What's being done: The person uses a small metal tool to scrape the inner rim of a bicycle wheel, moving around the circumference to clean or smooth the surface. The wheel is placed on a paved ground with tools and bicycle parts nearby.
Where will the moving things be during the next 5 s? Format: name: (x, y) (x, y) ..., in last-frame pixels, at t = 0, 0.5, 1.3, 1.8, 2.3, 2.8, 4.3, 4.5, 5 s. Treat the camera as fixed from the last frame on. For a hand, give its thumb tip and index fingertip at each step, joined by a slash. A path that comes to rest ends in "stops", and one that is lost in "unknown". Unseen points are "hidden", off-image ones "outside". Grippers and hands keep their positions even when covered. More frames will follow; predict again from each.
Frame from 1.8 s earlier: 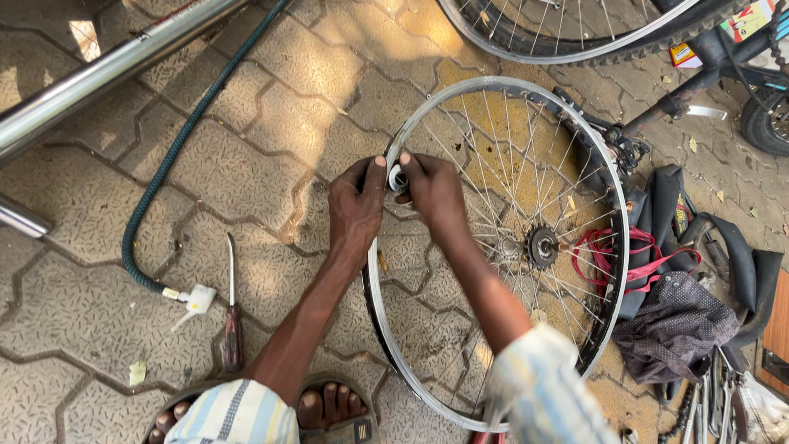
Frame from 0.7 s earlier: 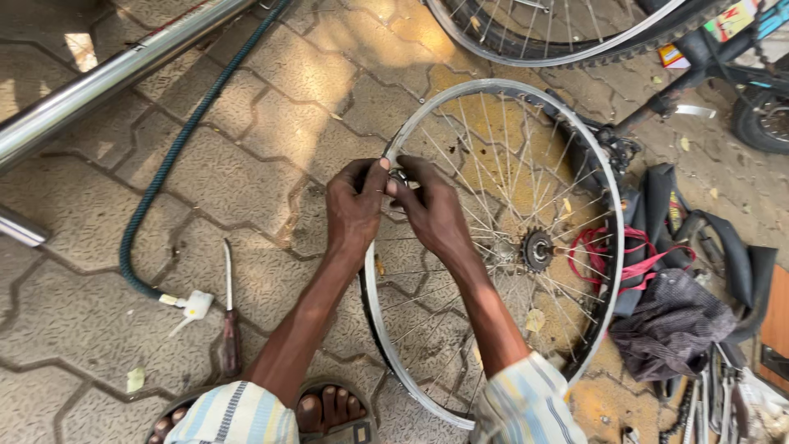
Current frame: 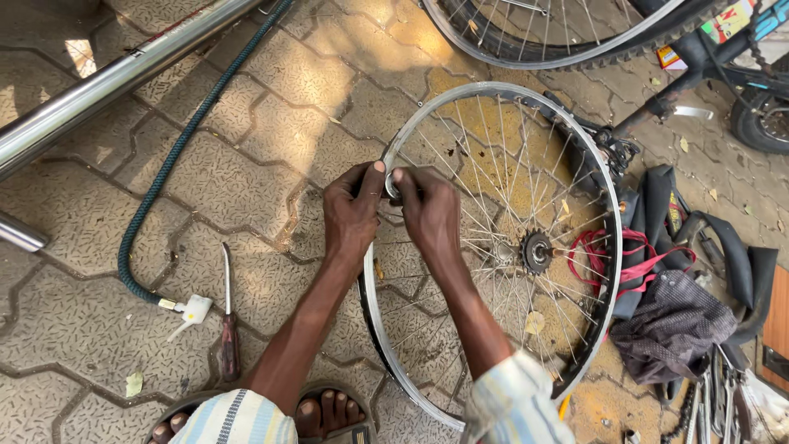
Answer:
left hand: (380, 167)/(385, 166) (378, 165)/(380, 162) (380, 170)/(380, 166) (379, 162)/(388, 183) (380, 166)/(379, 161) (377, 166)/(377, 162) (381, 164)/(380, 170) stops
right hand: (399, 171)/(398, 172) (392, 172)/(388, 184) (398, 184)/(398, 178) (401, 182)/(394, 184) (404, 175)/(398, 178) (408, 174)/(402, 178) (393, 200)/(392, 175) (414, 179)/(405, 181) (388, 206)/(397, 180)

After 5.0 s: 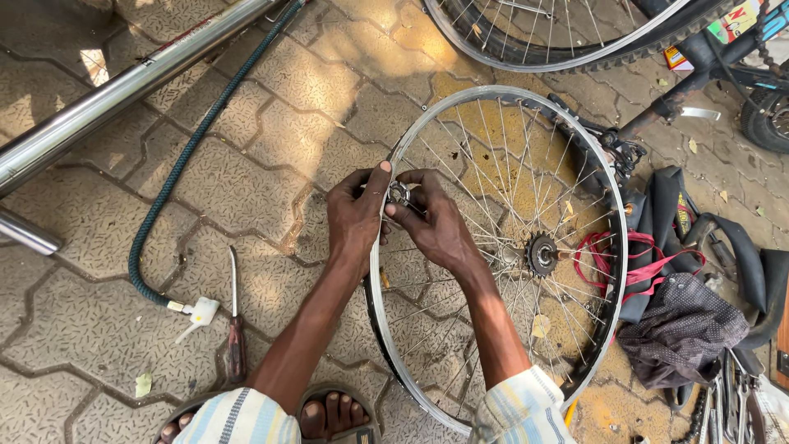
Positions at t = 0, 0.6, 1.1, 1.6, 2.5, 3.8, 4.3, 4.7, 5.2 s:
left hand: (385, 166)/(384, 176) (378, 166)/(390, 183) (381, 184)/(386, 179) stops
right hand: (393, 209)/(401, 183) (394, 205)/(393, 192) (400, 193)/(396, 204) (406, 194)/(403, 180) (401, 189)/(396, 180) (401, 204)/(400, 192) (408, 187)/(400, 183) (395, 207)/(404, 186) (398, 198)/(396, 181)

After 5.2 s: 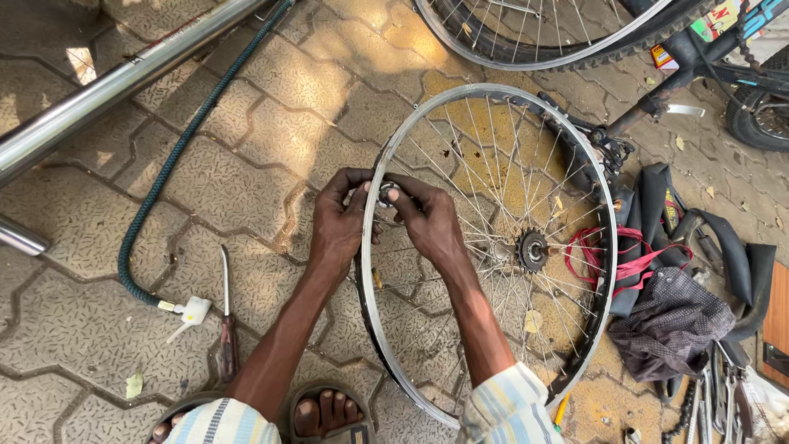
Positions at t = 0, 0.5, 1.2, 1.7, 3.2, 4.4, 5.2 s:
small round metal spoke wrench: (388, 194) (416, 185) (400, 164) (395, 179) stops
left hand: (370, 184)/(377, 180) (366, 190)/(370, 186) (391, 191)/(381, 154) (389, 202)/(377, 167) (379, 182)/(384, 162) (371, 180)/(374, 160) (372, 181)/(378, 158)
right hand: (390, 196)/(388, 179) (403, 196)/(419, 186) (400, 171)/(407, 160) (397, 162)/(397, 190) (390, 176)/(392, 156) (406, 163)/(402, 167) (402, 180)/(399, 173)

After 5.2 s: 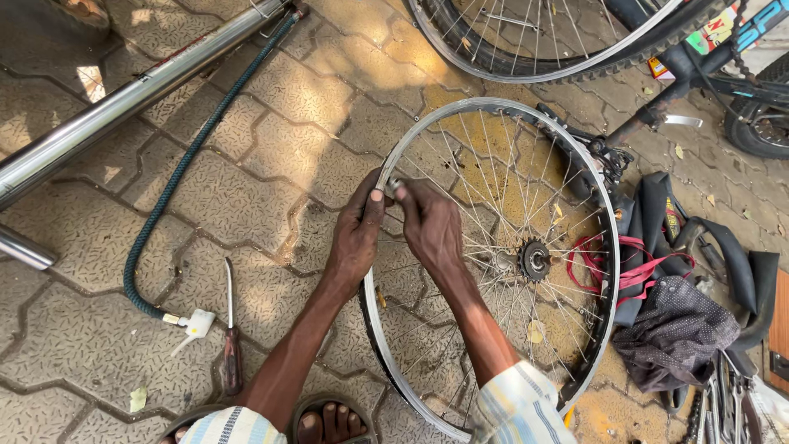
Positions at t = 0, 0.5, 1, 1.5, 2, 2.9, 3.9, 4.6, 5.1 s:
right hand: (403, 191)/(401, 184) (408, 181)/(406, 178) (408, 179)/(405, 184) (389, 209)/(403, 183) (391, 208)/(396, 182) (408, 178)/(402, 181) (409, 184)/(410, 180) (391, 213)/(403, 185) (388, 214)/(395, 180)

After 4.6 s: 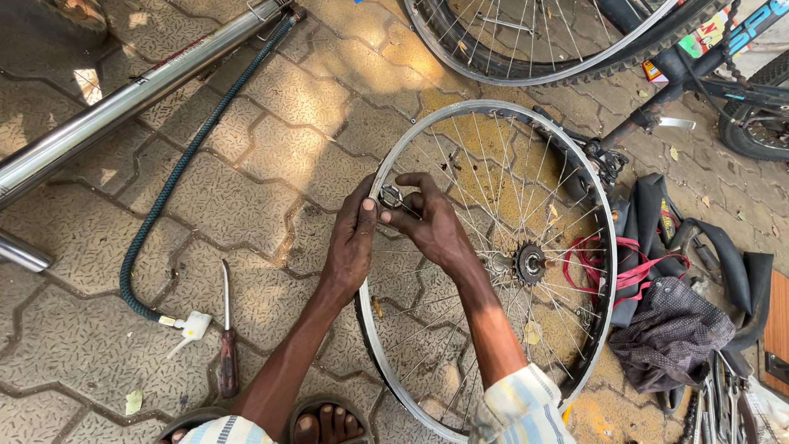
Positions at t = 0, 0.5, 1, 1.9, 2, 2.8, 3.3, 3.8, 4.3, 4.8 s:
left hand: (366, 203)/(371, 178) (366, 202)/(373, 177) (368, 205)/(371, 179) (363, 194)/(377, 186) (362, 198)/(376, 191) (367, 193)/(380, 186) (366, 194)/(379, 189) stops
right hand: (388, 215)/(400, 187) (385, 216)/(392, 182) (382, 199)/(386, 188) (391, 211)/(401, 201) (381, 204)/(387, 187) (396, 185)/(393, 204) (393, 190)/(392, 194) (383, 201)/(387, 186) (388, 203)/(392, 192) (387, 201)/(381, 190)

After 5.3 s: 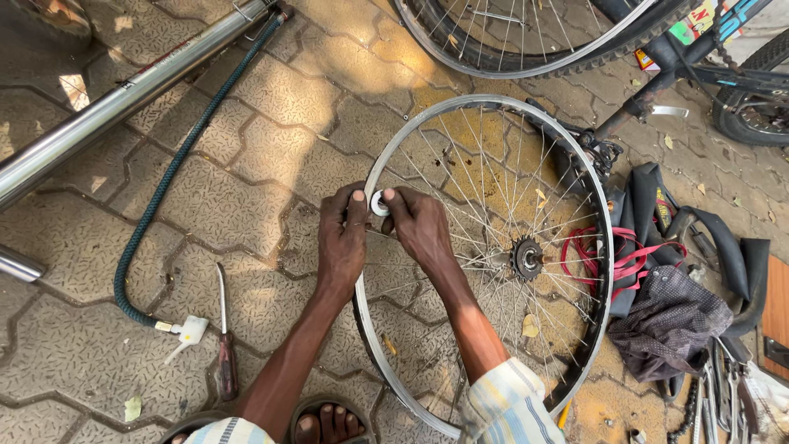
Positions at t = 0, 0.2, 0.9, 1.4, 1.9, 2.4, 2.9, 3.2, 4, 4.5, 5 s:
left hand: (359, 191)/(368, 185) (356, 193)/(370, 190) (358, 193)/(370, 196) (356, 192)/(369, 195) (354, 191)/(368, 195) (354, 194)/(369, 201) stops
right hand: (388, 196)/(385, 206) (379, 198)/(381, 185) (390, 190)/(387, 194) (371, 214)/(380, 179) (383, 191)/(386, 190) (371, 214)/(381, 193) (371, 228)/(380, 182) (392, 197)/(388, 198) (388, 206)/(384, 211) (376, 227)/(386, 202) (377, 225)/(386, 197)

